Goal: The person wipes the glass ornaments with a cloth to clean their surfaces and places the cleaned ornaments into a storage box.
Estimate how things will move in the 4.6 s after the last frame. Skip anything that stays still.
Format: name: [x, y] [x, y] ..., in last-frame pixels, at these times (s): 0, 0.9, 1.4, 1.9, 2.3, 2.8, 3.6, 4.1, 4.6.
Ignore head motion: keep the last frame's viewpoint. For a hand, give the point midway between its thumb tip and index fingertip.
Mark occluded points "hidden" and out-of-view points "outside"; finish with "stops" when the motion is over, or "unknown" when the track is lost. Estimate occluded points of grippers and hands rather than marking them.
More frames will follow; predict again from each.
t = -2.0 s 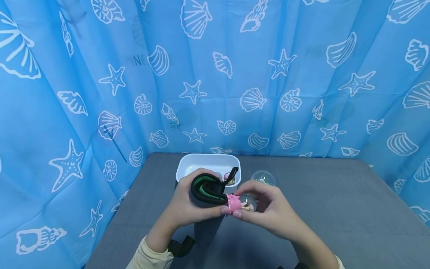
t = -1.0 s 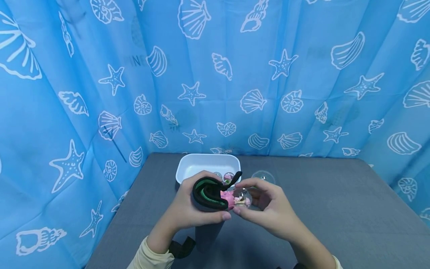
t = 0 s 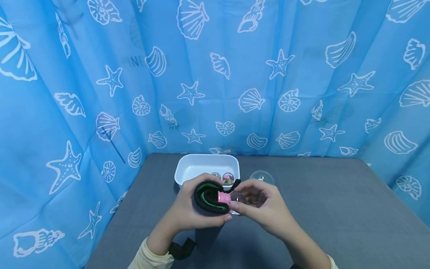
black and green folded cloth: [210, 199] [204, 194] [205, 194] [206, 197] [206, 196] [204, 195] stops
left hand: [230, 200] [225, 196] [226, 197] [228, 199] [227, 197] [225, 195] [225, 197] [224, 195] [224, 194]

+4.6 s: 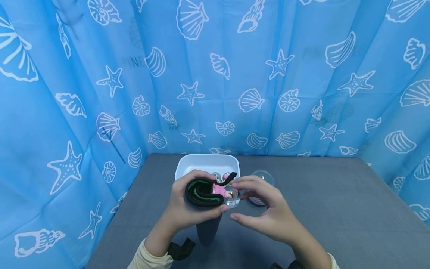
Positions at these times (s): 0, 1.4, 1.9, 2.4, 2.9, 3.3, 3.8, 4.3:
small snow globe with bright pink base: [226, 194] [229, 196] [228, 195] [230, 197] [230, 197] [233, 198] [246, 181] [256, 172]
right hand: [237, 201] [240, 196] [239, 199] [237, 201] [237, 201] [242, 195] [257, 182] [266, 173]

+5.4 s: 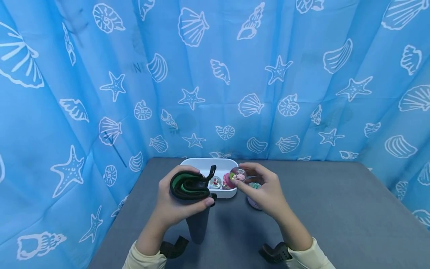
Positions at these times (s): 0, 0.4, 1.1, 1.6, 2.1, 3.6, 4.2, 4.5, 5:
black and green folded cloth: [189, 188] [191, 188] [183, 183] [183, 182] [183, 182] [182, 185] [186, 186] [187, 187] [190, 188]
small snow globe with bright pink base: [235, 177] [219, 173] [208, 173] hidden hidden hidden hidden hidden hidden
left hand: [209, 186] [209, 188] [201, 182] [199, 181] [200, 182] [201, 183] [205, 186] stops
right hand: [240, 174] [221, 171] [206, 176] [203, 178] [202, 180] [242, 176] [262, 181] [262, 185] [262, 193]

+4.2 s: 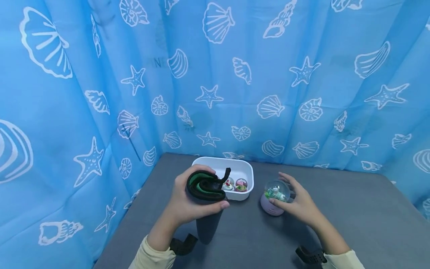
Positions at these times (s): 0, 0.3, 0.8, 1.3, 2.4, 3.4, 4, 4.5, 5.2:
black and green folded cloth: [205, 188] [206, 189] [208, 189] [211, 190] [211, 189] [216, 195] [216, 196] stops
large snow globe with pale pink base: [275, 197] [276, 197] [275, 198] [276, 197] [262, 200] [250, 202] [251, 203] [250, 206] [248, 202]
left hand: [224, 189] [224, 190] [227, 190] [229, 192] [231, 189] [243, 196] [243, 196] [245, 199] [240, 195]
right hand: [279, 186] [278, 191] [277, 199] [278, 200] [274, 203] [263, 208] [262, 208] [260, 206] [264, 206]

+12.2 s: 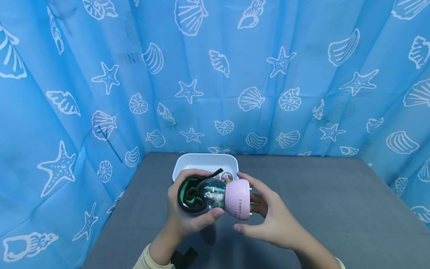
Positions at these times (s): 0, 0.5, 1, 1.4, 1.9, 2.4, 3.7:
large snow globe with pale pink base: [226, 197] [226, 198] [228, 201] [228, 198] [231, 201] [252, 199] [255, 194]
right hand: [239, 196] [240, 199] [240, 198] [242, 195] [242, 194] [256, 179] [260, 180]

